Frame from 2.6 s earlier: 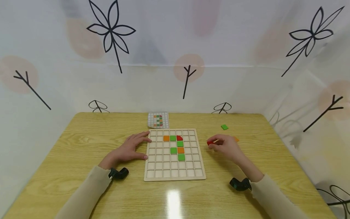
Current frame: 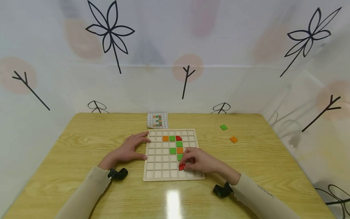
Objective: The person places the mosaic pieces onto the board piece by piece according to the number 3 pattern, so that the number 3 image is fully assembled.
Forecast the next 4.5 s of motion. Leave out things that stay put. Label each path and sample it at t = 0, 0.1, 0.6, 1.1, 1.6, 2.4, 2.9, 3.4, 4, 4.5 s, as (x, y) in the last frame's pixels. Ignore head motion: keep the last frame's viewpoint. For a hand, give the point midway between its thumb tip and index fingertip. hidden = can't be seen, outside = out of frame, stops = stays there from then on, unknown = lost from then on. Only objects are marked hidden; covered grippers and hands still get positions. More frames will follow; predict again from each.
right hand: (187, 168) (186, 169) (185, 170) (185, 168) (185, 167) (194, 157) (206, 146) (220, 133) (228, 129) (228, 130)

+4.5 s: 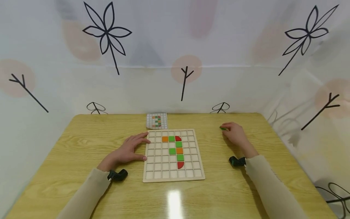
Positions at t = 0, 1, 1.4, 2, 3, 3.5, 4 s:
green square tile: (224, 128) (223, 130) (223, 131) (215, 135) (187, 153) (177, 162) (175, 164)
right hand: (227, 129) (227, 130) (226, 131) (217, 135) (190, 155) (180, 165) (177, 168)

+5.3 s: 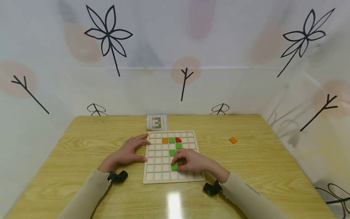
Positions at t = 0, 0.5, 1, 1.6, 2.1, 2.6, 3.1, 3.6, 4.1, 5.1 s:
right hand: (179, 169) (178, 169) (178, 169) (180, 164) (193, 152) (215, 142) (236, 138) (239, 139) (239, 139) (235, 141)

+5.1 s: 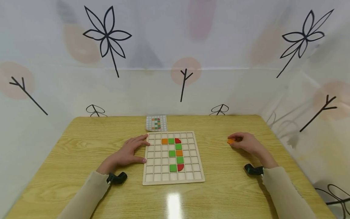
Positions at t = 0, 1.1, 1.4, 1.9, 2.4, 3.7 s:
orange square tile: (231, 141) (205, 145) (195, 151) (180, 157) (169, 167) (165, 169)
right hand: (234, 142) (209, 146) (199, 152) (184, 159) (172, 169) (169, 171)

